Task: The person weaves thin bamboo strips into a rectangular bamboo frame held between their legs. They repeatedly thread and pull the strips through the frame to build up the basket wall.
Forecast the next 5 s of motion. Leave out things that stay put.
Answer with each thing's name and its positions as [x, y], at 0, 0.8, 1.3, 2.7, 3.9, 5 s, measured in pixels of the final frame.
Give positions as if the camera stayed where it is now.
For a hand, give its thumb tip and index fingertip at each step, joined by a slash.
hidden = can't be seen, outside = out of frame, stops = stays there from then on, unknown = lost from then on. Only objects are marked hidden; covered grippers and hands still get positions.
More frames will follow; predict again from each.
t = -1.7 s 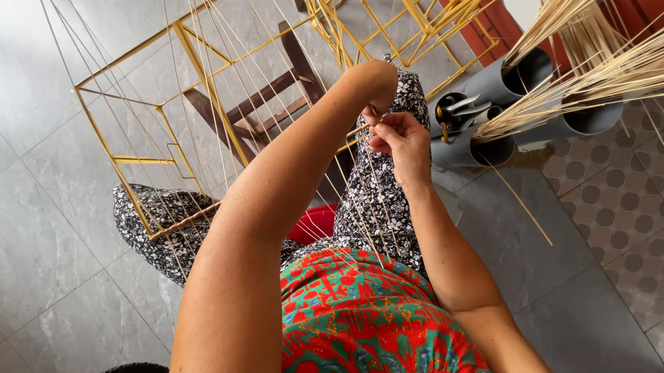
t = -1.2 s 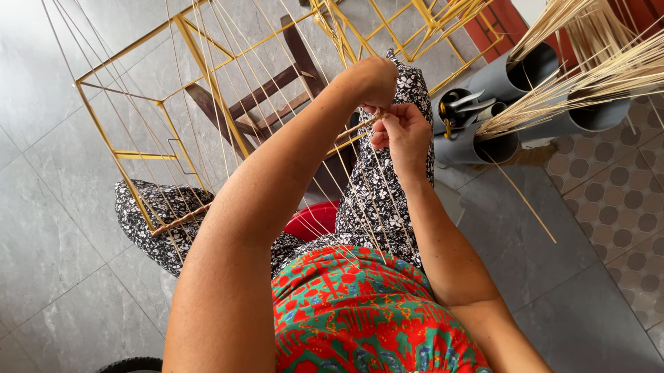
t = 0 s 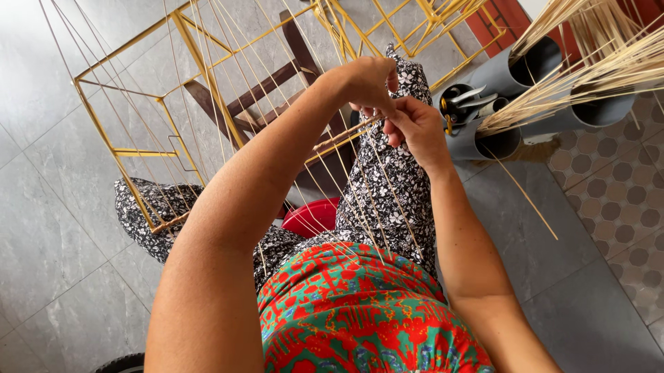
yellow rectangular frame with bamboo strips: [225, 95] [224, 96] [226, 89] [222, 92] [226, 83] [251, 91]
left hand: [392, 117]/[387, 90] [382, 95]/[375, 100] [390, 104]/[379, 113] [372, 109]/[378, 112] [248, 147]/[232, 128] [248, 241]/[266, 220]
right hand: [388, 107]/[385, 112] [387, 115]/[392, 112] [393, 108]/[398, 110] [398, 95]/[398, 96] [396, 93]/[384, 103] [400, 88]/[389, 93]

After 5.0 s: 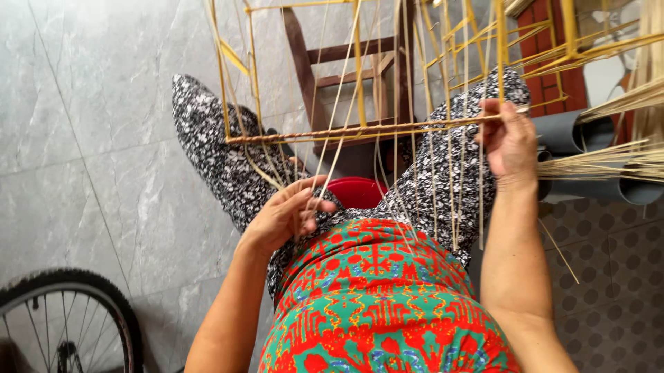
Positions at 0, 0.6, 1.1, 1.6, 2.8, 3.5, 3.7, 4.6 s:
yellow rectangular frame with bamboo strips: [358, 47] [339, 2] [378, 0] outside outside outside outside outside
left hand: [305, 190]/[322, 178] [279, 201]/[295, 187] [276, 146]/[290, 119] [275, 157]/[311, 102] [411, 91]/[399, 74] [249, 8]/outside outside outside
right hand: [506, 104]/[489, 105] [550, 85]/[529, 86] [611, 10]/[600, 26] [663, 8]/[628, 6] [529, 100]/[512, 99] outside outside outside

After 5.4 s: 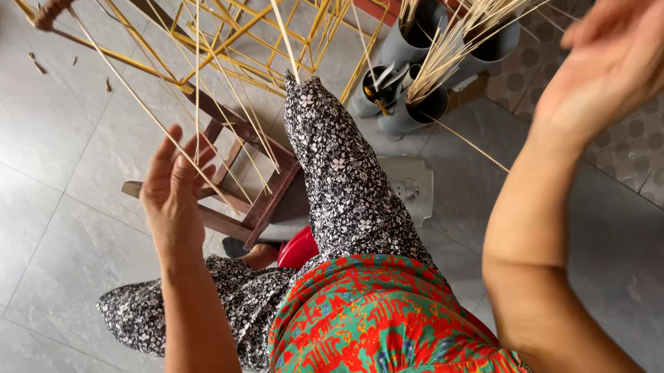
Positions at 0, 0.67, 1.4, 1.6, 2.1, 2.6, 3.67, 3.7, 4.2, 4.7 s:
yellow rectangular frame with bamboo strips: [197, 31] outside outside outside outside outside outside outside outside outside
metal scissors: outside outside outside outside outside outside outside outside outside [142, 204]
left hand: [181, 155]/[174, 129] [286, 212]/[285, 199] [267, 227]/[267, 215] [259, 216]/[259, 206] [264, 187]/[264, 178] [104, 28]/[106, 22] outside outside outside [198, 203]/[195, 198]
right hand: outside [374, 117]/[366, 116] [271, 100]/[269, 102] [249, 102]/[248, 103] [242, 94]/[239, 100] [227, 113]/[230, 114] [227, 122]/[225, 122] [227, 122]/[226, 122] [234, 108]/[230, 109] [218, 160]/[213, 172]

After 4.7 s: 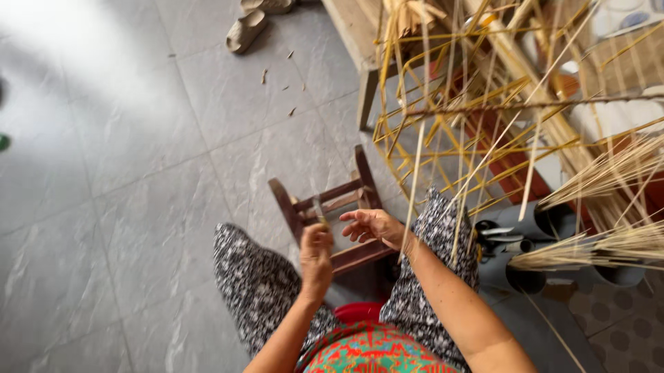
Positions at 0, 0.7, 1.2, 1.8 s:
yellow rectangular frame with bamboo strips: [514, 62] [545, 71] [534, 69] [512, 115]
metal scissors: [319, 213] [379, 244] [423, 209] [433, 234]
left hand: [326, 232]/[327, 228] [280, 262]/[284, 256] [263, 242]/[262, 237] [276, 258]/[280, 248]
right hand: [358, 214]/[342, 218] [406, 254]/[402, 239] [437, 232]/[439, 208] [447, 267]/[451, 239]

